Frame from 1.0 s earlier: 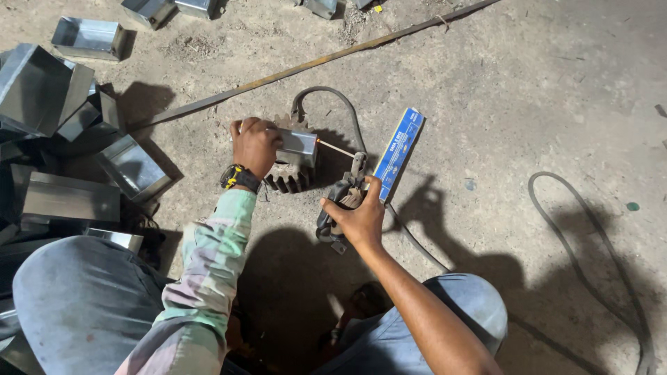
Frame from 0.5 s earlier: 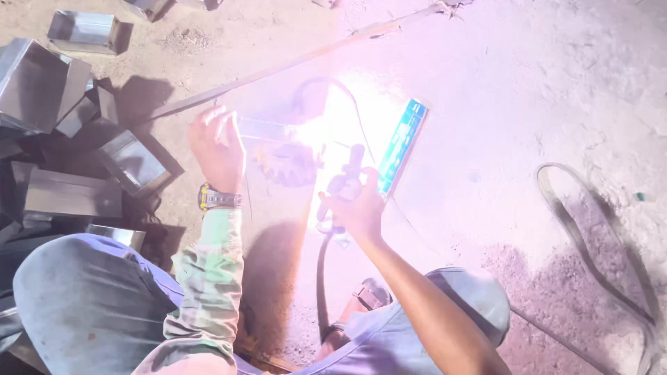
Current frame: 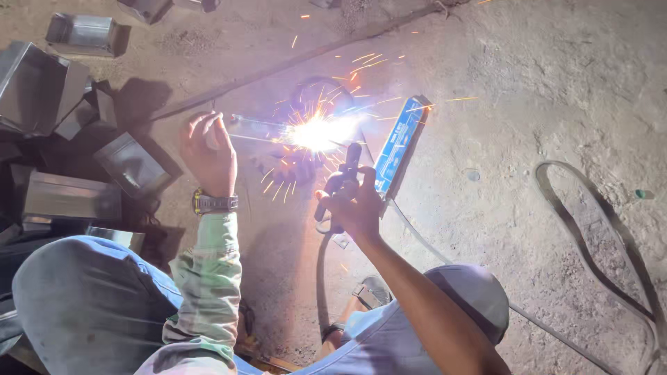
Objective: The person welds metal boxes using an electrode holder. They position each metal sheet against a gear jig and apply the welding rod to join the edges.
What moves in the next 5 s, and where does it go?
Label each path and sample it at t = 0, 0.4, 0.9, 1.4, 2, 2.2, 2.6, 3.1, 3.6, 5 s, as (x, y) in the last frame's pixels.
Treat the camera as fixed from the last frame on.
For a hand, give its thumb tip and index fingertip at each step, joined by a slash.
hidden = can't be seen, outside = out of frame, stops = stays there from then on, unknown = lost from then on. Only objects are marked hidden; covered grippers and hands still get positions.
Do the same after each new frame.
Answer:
electrode holder with welding rod: (343, 185) (358, 179) (377, 171) (394, 170) (383, 174) (388, 167) (391, 179) (386, 182) (362, 186) (350, 178)
rectangular sheet metal box: (270, 133) (282, 144) (293, 153) outside hidden hidden hidden hidden hidden hidden
rectangular sheet metal box: (132, 166) (132, 166) (132, 166) (132, 166) (132, 166) (132, 166) (124, 146) (173, 186) (265, 122) (288, 120)
left hand: (218, 119)/(216, 115) (236, 120)/(231, 113) (278, 154)/(282, 149) outside (219, 202)/(204, 194) (225, 207)/(207, 205) (206, 170)/(173, 164) (222, 186)/(214, 187) (278, 114)/(279, 114) (232, 170)/(227, 169)
right hand: (319, 195)/(349, 173) (324, 186)/(360, 166) (360, 163)/(401, 158) (380, 163)/(414, 163) (369, 162)/(405, 156) (374, 160)/(409, 150) (378, 177)/(410, 164) (372, 182)/(404, 166) (345, 189)/(382, 169) (330, 187)/(365, 161)

